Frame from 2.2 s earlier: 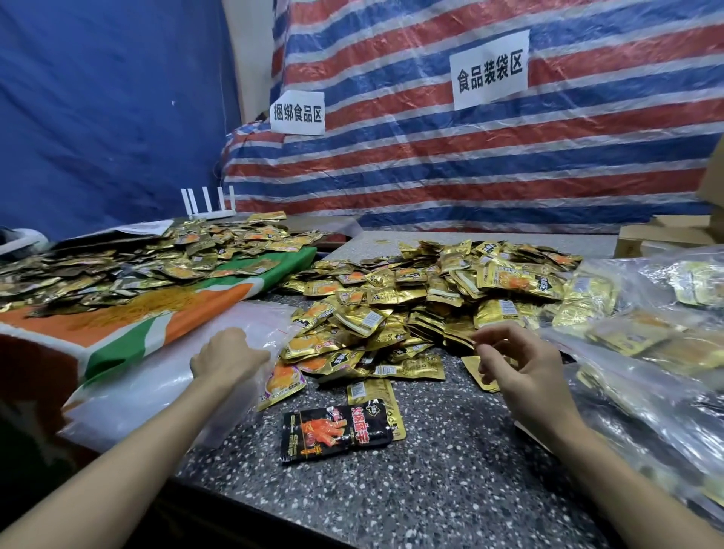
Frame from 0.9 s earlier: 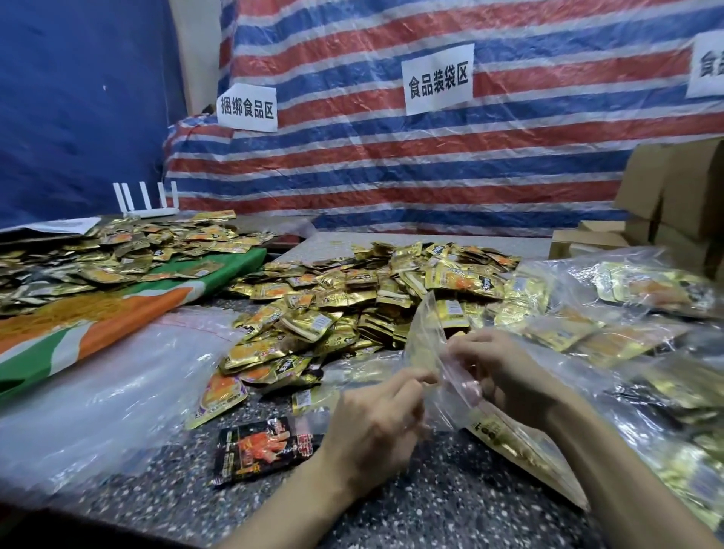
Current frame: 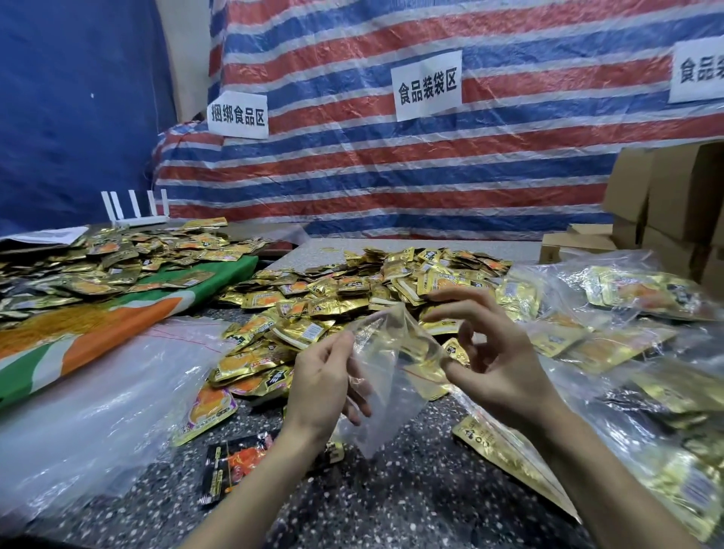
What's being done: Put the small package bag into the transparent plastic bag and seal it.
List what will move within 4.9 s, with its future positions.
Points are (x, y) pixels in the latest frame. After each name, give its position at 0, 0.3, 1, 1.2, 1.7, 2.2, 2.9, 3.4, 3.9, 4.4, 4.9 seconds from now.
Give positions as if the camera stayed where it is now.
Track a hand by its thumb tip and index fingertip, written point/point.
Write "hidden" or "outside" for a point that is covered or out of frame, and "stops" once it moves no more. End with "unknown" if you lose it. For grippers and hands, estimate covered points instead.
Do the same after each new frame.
clear zip bag: (385, 379) (384, 350) (456, 404) (453, 402) (440, 406) (468, 364) (473, 347) (454, 362) (450, 364) (407, 310) (402, 315)
bundle of gold snack packets: (300, 334) (300, 334) (329, 324) (337, 303) (419, 305) (442, 364) (480, 380) (441, 403) (433, 399) (410, 343) (407, 336)
bundle of gold snack packets: hidden hidden hidden hidden hidden hidden (324, 345) (324, 345) (310, 344) (312, 187) (375, 152)
left hand: (347, 329)/(358, 371) (353, 293)/(361, 332) (331, 325)/(331, 331) (320, 282)/(326, 291) (384, 261)/(397, 271) (438, 357)/(423, 338) (325, 340)/(316, 318) (340, 370)/(310, 350) (311, 352)/(297, 341) (309, 195)/(260, 143) (373, 133)/(349, 92)
right hand: (439, 361)/(419, 330) (460, 365)/(441, 368) (516, 368)/(503, 378) (500, 378)/(491, 378) (480, 386)/(474, 391) (466, 390)/(459, 376) (509, 337)/(499, 340) (479, 366)/(479, 364) (476, 359)/(470, 349) (425, 277)/(416, 280) (422, 283)/(412, 284)

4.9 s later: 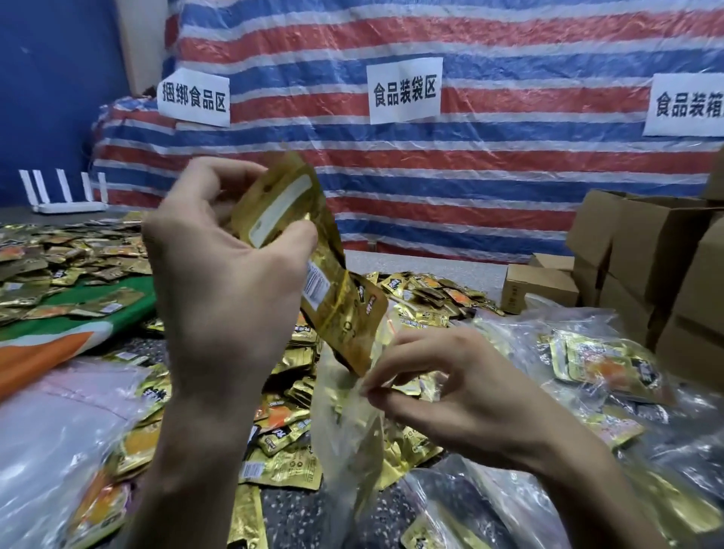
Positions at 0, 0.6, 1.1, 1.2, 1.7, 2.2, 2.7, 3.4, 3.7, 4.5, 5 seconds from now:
clear zip bag: (345, 441) (382, 447) (415, 423) (413, 420) (389, 402) (391, 385) (396, 371) (401, 390) (410, 394) (414, 395) (407, 388)
bundle of gold snack packets: (345, 498) (353, 501) (368, 478) (366, 481) (354, 468) (352, 442) (355, 431) (367, 459) (371, 464) (371, 458) (358, 440)
bundle of gold snack packets: (311, 263) (382, 332) (390, 421) (393, 430) (376, 412) (390, 402) (406, 401) (419, 413) (424, 416) (429, 417) (422, 419)
left hand: (319, 210)/(281, 165) (392, 315)/(392, 293) (369, 358)/(356, 360) (363, 354)/(354, 351) (328, 341)/(347, 332) (339, 317)/(330, 289) (346, 312)/(331, 286) (399, 333)/(385, 312) (410, 343)/(402, 331) (374, 335)/(384, 343) (334, 315)/(348, 318)
right hand: (374, 394)/(362, 396) (386, 364)/(369, 356) (389, 341)/(399, 351) (402, 363)/(420, 361) (445, 365)/(441, 359) (464, 367)/(464, 356) (450, 337)/(448, 311) (399, 340)/(401, 342) (405, 350)/(407, 351) (415, 356)/(425, 366) (441, 362)/(448, 369)

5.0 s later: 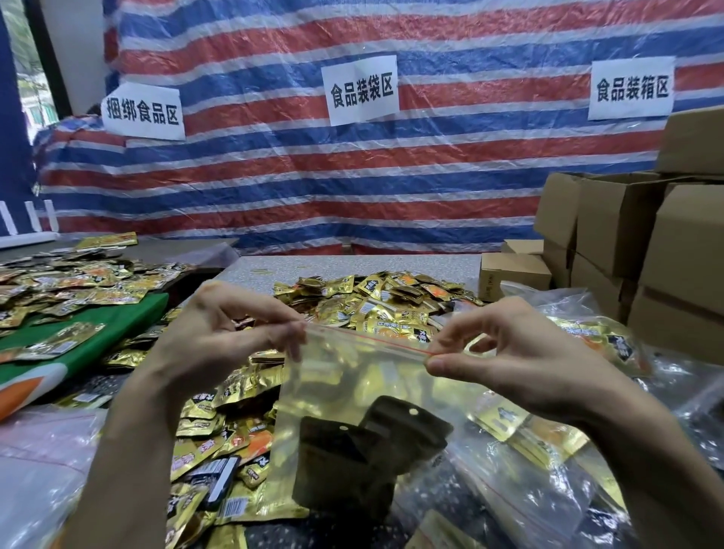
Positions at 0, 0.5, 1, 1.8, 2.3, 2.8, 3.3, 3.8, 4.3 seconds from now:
clear zip bag: (364, 424) (359, 421) (361, 459) (562, 339) (582, 429) stops
clear zip bag: hidden hidden hidden hidden hidden outside outside (278, 542) outside
bundle of gold snack packets: (337, 466) (330, 466) (338, 471) (528, 351) hidden hidden hidden hidden hidden
bundle of gold snack packets: (402, 436) (390, 433) (384, 449) (556, 332) hidden hidden hidden hidden hidden
left hand: (298, 332)/(314, 333) (296, 324)/(297, 327) (388, 321)/(387, 338) (489, 370)/(486, 328) (364, 388)/(363, 360) (63, 499)/(48, 515) (24, 429)/(11, 469) (201, 432)/(203, 441) (246, 416)/(221, 433)
right hand: (419, 367)/(426, 373) (435, 366)/(456, 381) (380, 444)/(371, 377) (586, 343)/(660, 302) (374, 331)/(381, 338) (335, 403)/(339, 403) (364, 411)/(358, 407) (309, 472)/(291, 440) (299, 511)/(324, 516)

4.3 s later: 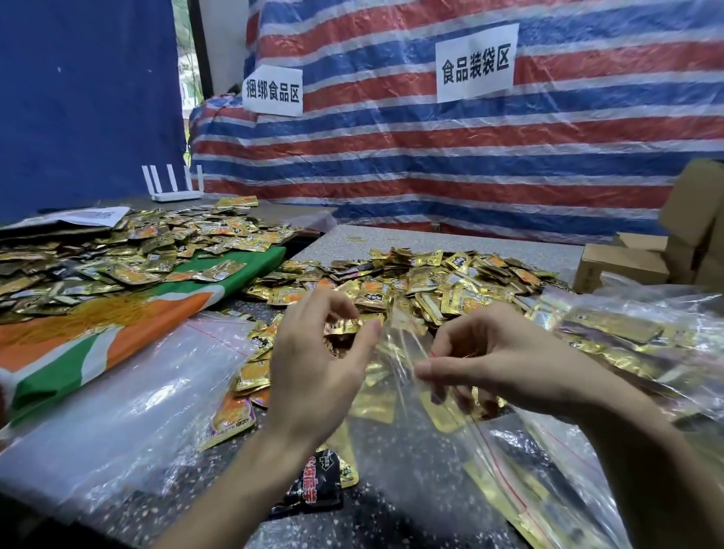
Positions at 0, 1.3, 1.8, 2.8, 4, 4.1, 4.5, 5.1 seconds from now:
clear zip bag: (413, 436) (377, 400) (433, 380) (452, 372) (455, 372) (465, 375) (492, 380) (503, 382)
bundle of gold snack packets: hidden hidden (294, 360) (333, 286) (452, 412) (468, 413) (488, 416) (501, 419)
bundle of gold snack packets: hidden hidden hidden hidden hidden hidden (420, 391) (392, 256)
left hand: (378, 319)/(362, 327) (358, 310)/(374, 325) (296, 349)/(296, 338) (305, 286)/(322, 267) (431, 235)/(439, 225) (398, 245)/(406, 249) (464, 399)/(444, 399) (372, 249)/(380, 235)
right hand: (415, 373)/(428, 387) (441, 389)/(418, 373) (464, 361)/(482, 362) (478, 346)/(469, 361) (490, 297)/(481, 287) (500, 292)/(490, 284) (509, 304)/(499, 295) (515, 315)/(505, 305)

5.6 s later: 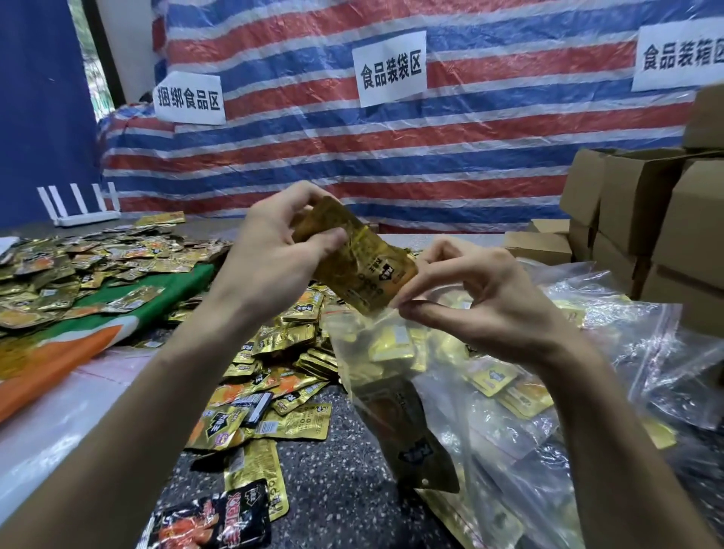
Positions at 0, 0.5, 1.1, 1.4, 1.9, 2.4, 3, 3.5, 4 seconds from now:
clear zip bag: (398, 391) (398, 397) (388, 398) (389, 396) (401, 402) (390, 401) (403, 387) (341, 400) (336, 408)
bundle of gold snack packets: (407, 434) (409, 433) (402, 437) (400, 433) (402, 434) (399, 444) (392, 436) (303, 436) (294, 451)
bundle of gold snack packets: (356, 256) (339, 270) (344, 276) (336, 286) (372, 312) (389, 308) (452, 405) (370, 443) (360, 467)
left hand: (343, 229)/(345, 217) (335, 242)/(346, 231) (331, 247)/(338, 236) (327, 256)/(334, 245) (370, 295)/(365, 291) (379, 288)/(382, 274) (366, 324)/(361, 338) (288, 342)/(284, 343) (261, 349)/(268, 334)
right hand: (402, 317)/(393, 308) (405, 319)/(394, 305) (402, 327)/(392, 309) (406, 326)/(399, 306) (404, 331)/(401, 311) (413, 330)/(405, 312) (415, 315)/(412, 302) (396, 342)/(399, 332) (418, 339)/(403, 325)

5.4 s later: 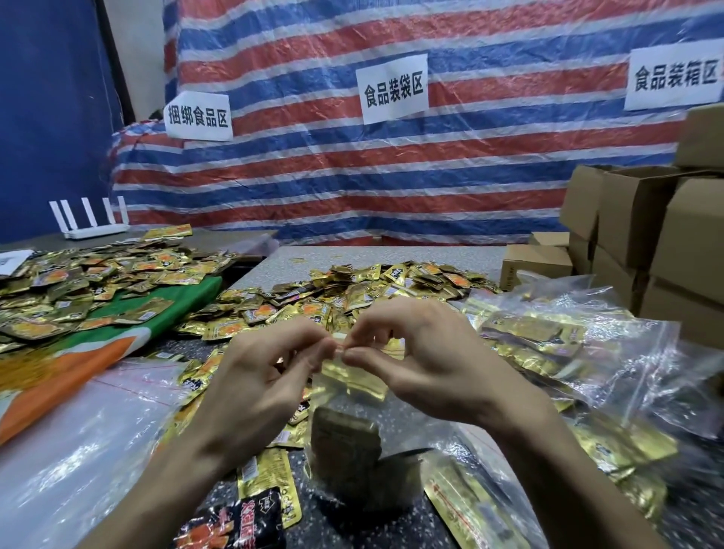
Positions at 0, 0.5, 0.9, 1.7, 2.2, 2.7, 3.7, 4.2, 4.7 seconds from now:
clear zip bag: (368, 430) (362, 411) (361, 404) (323, 426) (461, 261) (528, 324) (512, 321) stops
clear zip bag: hidden hidden hidden hidden hidden hidden (80, 478) (260, 414) (288, 405)
bundle of gold snack packets: (343, 455) (330, 439) (323, 434) (296, 452) (443, 270) (515, 319) (491, 321) stops
bundle of gold snack packets: (396, 481) (387, 463) (382, 457) (355, 480) (489, 309) (505, 314) (540, 325) stops
left hand: (332, 345)/(335, 359) (293, 325)/(299, 341) (279, 324)/(289, 337) (301, 324)/(306, 343) (387, 353)/(395, 327) (381, 374)/(393, 371) (112, 366)/(114, 385) (328, 398)/(332, 388) (329, 388)/(331, 408)
right hand: (339, 354)/(341, 356) (390, 346)/(396, 352) (417, 343)/(424, 350) (361, 469)/(361, 356) (485, 267)/(497, 272) (494, 323)/(524, 308) (334, 337)/(338, 341) (332, 345)/(333, 366) (335, 389)/(344, 392)

